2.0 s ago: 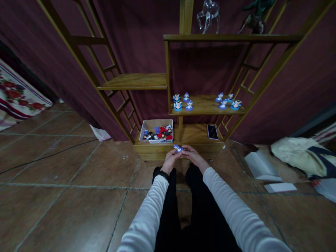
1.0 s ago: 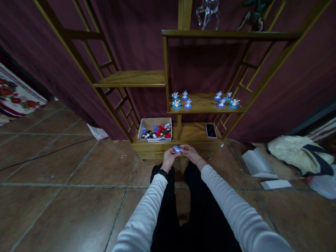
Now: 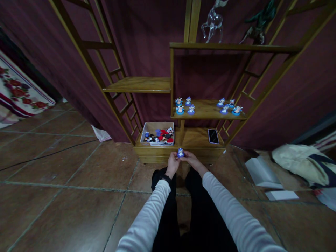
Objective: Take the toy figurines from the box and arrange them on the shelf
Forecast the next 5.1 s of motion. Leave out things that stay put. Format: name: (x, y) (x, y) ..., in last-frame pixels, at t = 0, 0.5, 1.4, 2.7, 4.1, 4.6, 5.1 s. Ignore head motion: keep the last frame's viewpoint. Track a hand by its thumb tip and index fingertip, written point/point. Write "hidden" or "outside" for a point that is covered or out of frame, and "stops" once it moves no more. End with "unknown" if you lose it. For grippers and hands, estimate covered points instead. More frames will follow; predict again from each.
right hand: (181, 159)/(179, 153) (180, 158)/(179, 153) (180, 158)/(179, 152) (184, 152)/(184, 152) (183, 156)/(182, 151) (182, 158)/(182, 152) (182, 159)/(181, 151)

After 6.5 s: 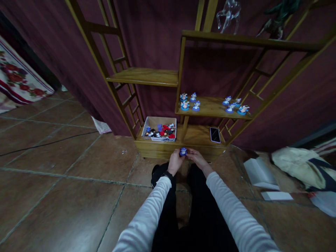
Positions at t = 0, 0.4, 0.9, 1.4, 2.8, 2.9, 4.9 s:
left hand: (184, 156)/(184, 151) (186, 155)/(185, 153) (187, 153)/(186, 153) (184, 150)/(185, 154) stops

